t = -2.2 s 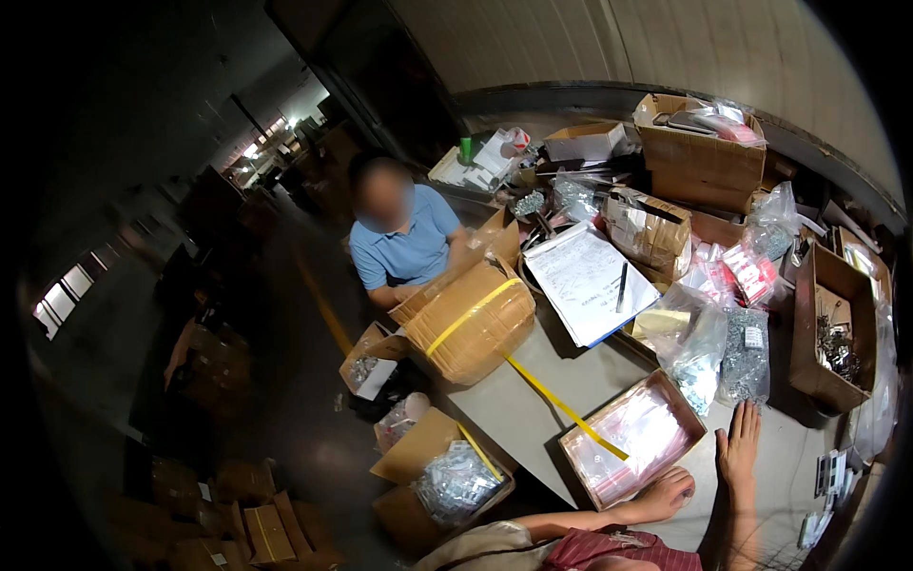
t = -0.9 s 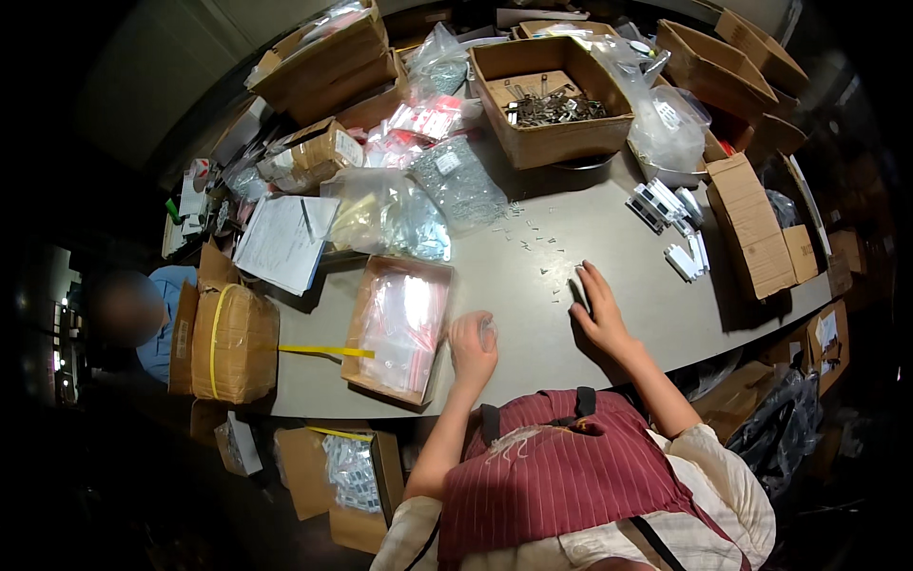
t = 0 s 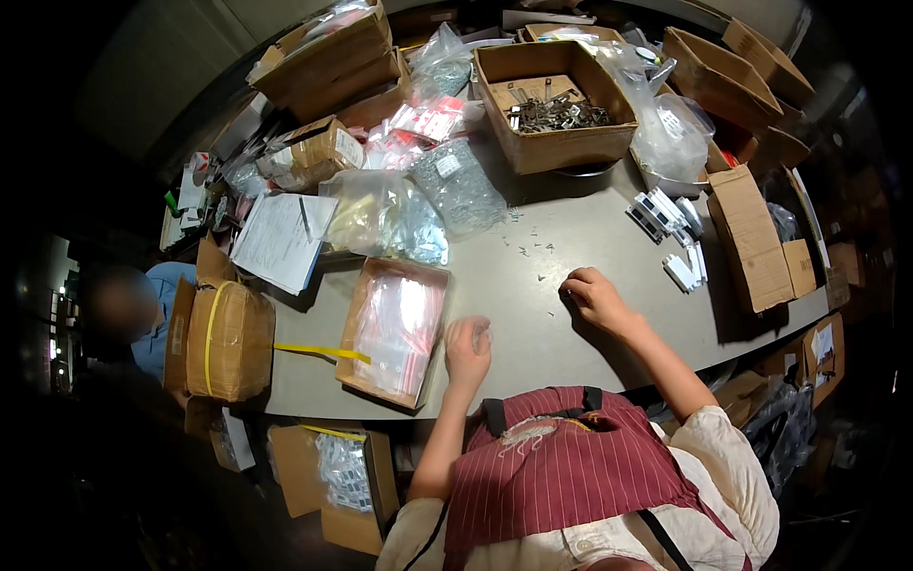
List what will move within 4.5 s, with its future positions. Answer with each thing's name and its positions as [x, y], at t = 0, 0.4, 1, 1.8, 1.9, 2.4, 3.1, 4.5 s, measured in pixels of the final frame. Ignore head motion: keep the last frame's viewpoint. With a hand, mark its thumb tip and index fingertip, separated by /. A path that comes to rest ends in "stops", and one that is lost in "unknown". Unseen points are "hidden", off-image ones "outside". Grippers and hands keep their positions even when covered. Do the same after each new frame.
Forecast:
small clear zip bag: [478, 338] [478, 336] [500, 340] [533, 346] [536, 348] hidden hidden [501, 359]
white sliding window latch: [676, 274] [676, 274] [676, 274] [676, 274] [676, 274] [676, 274] [676, 274] [623, 301]
white sliding window latch: [683, 270] [683, 270] [683, 270] [683, 270] [683, 270] [683, 270] [683, 270] [630, 299]
pinch of small screws: [564, 290] [556, 301] [545, 315] [524, 340] [522, 343] hidden hidden hidden
left hand: [483, 333]/[483, 326] [482, 334]/[484, 325] [486, 330]/[486, 320] [550, 357]/[552, 346] [552, 358]/[555, 346] [553, 357]/[557, 332] [525, 338]/[522, 327] [509, 354]/[506, 344]
right hand: [578, 299]/[565, 290] [570, 305]/[560, 294] [581, 300]/[580, 296] [536, 339]/[528, 330] [538, 343]/[529, 333] [557, 360]/[529, 354] [557, 335]/[548, 322] [624, 309]/[633, 294]

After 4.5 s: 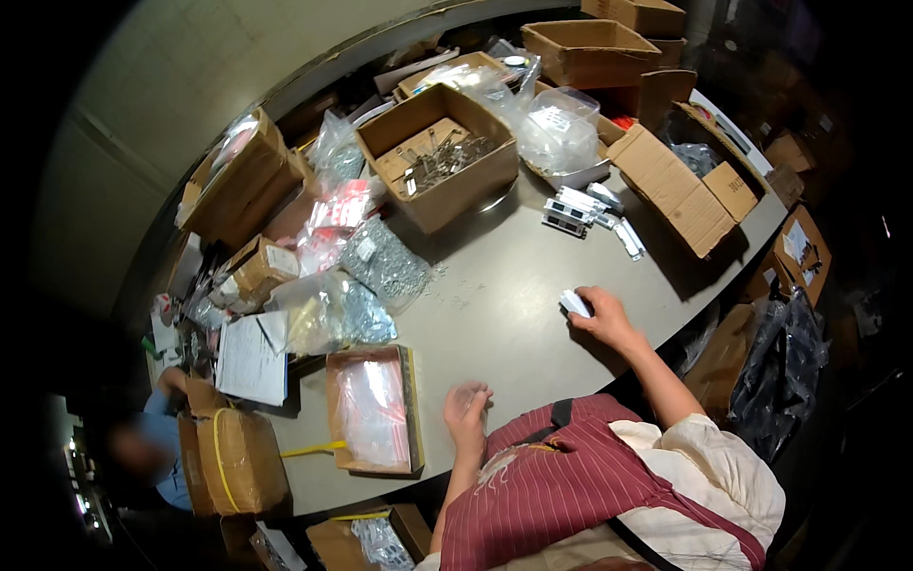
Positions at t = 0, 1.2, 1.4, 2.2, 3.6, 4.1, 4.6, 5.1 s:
small clear zip bag: [478, 401] [514, 400] [519, 398] [515, 400] hidden hidden hidden hidden
white sliding window latch: [571, 305] [532, 365] [536, 365] [530, 374] [510, 367] [505, 371] [511, 360] [487, 360]
white sliding window latch: [578, 301] [562, 334] [545, 349] [539, 357] [520, 349] [516, 352] [522, 349] [500, 368]
left hand: [483, 394]/[478, 386] [531, 357]/[527, 357] [532, 357]/[531, 358] [523, 355]/[523, 364] [514, 344]/[519, 336] [523, 338]/[521, 331] [523, 342]/[514, 333] [502, 341]/[501, 329]
right hand: [577, 312]/[581, 294] [560, 334]/[558, 324] [543, 354]/[543, 342] [538, 348]/[529, 353] [532, 335]/[527, 329] [531, 343]/[533, 339] [538, 336]/[536, 331] [522, 352]/[517, 337]

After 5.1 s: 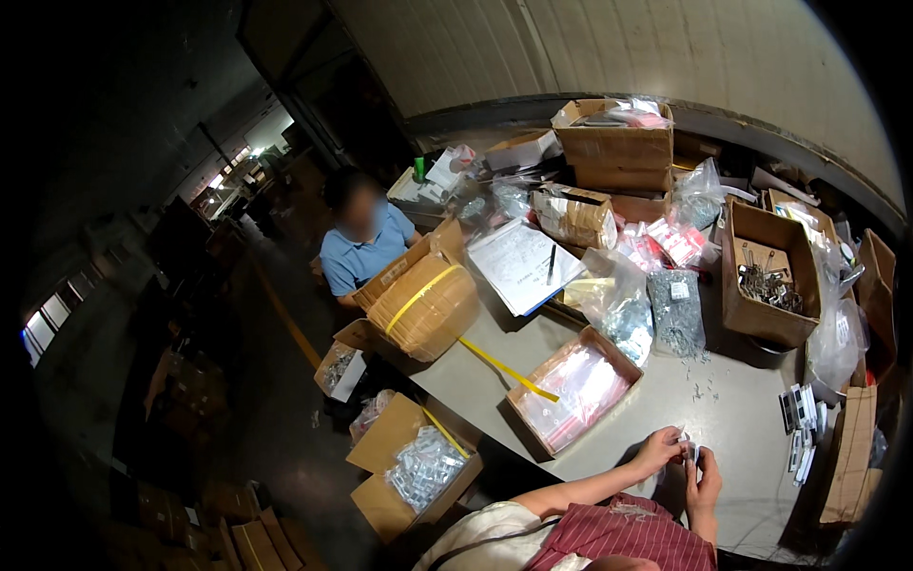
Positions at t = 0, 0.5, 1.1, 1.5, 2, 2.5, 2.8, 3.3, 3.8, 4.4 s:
small clear zip bag: hidden [666, 446] [663, 443] [663, 442] [665, 443] [652, 458] [656, 453] [649, 445] [660, 483] [658, 484]
white sliding window latch: [682, 444] [682, 463] [679, 460] [678, 460] [679, 462] [700, 456] [696, 436] [684, 433] [681, 469] [679, 449]
white sliding window latch: [693, 457] [693, 460] [689, 457] [689, 457] [690, 456] [710, 455] [705, 436] [695, 432] [687, 467] [686, 447]
left hand: [685, 442]/[690, 434] [684, 453]/[688, 444] [682, 451]/[686, 442] [681, 450]/[685, 442] [683, 450]/[685, 442] [681, 449]/[688, 449] [671, 455]/[672, 461] [673, 456]/[671, 448] [676, 486]/[664, 490] [683, 472]/[684, 479]
right hand: [692, 463]/[699, 450] [691, 465]/[688, 462] [690, 461]/[687, 460] [690, 460]/[684, 461] [685, 463]/[679, 465] [703, 459]/[699, 465] [702, 451]/[708, 453] [695, 449]/[705, 449] [682, 478]/[696, 464] [686, 438]/[684, 424]

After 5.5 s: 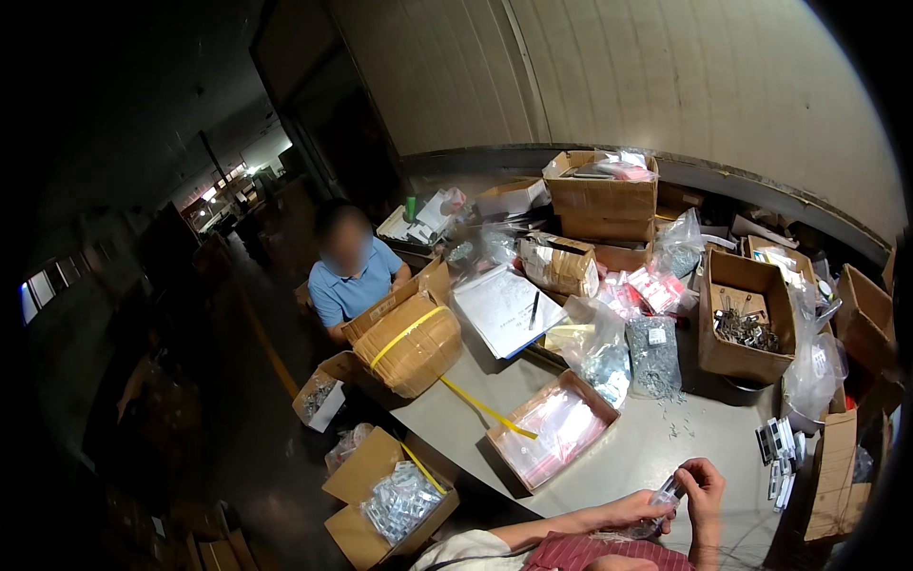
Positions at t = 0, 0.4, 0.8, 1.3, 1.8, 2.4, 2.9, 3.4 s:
white sliding window latch: [663, 492] [662, 489] [655, 492] [643, 512] [630, 514] [623, 522] hidden hidden
white sliding window latch: [671, 492] [669, 486] [663, 489] [650, 513] [637, 518] [629, 525] hidden hidden
left hand: [673, 503]/[670, 516] [669, 498]/[668, 511] [668, 499]/[668, 513] [668, 496]/[667, 508] [661, 481]/[662, 499] [665, 498]/[663, 507] [649, 490]/[653, 486] [643, 487]/[641, 482]
right hand: [680, 474]/[683, 470] [681, 471]/[683, 467] [672, 474]/[672, 473] [663, 494]/[661, 485] [662, 496]/[661, 483] [653, 502]/[653, 494] [664, 492]/[665, 485] [650, 491]/[653, 484]

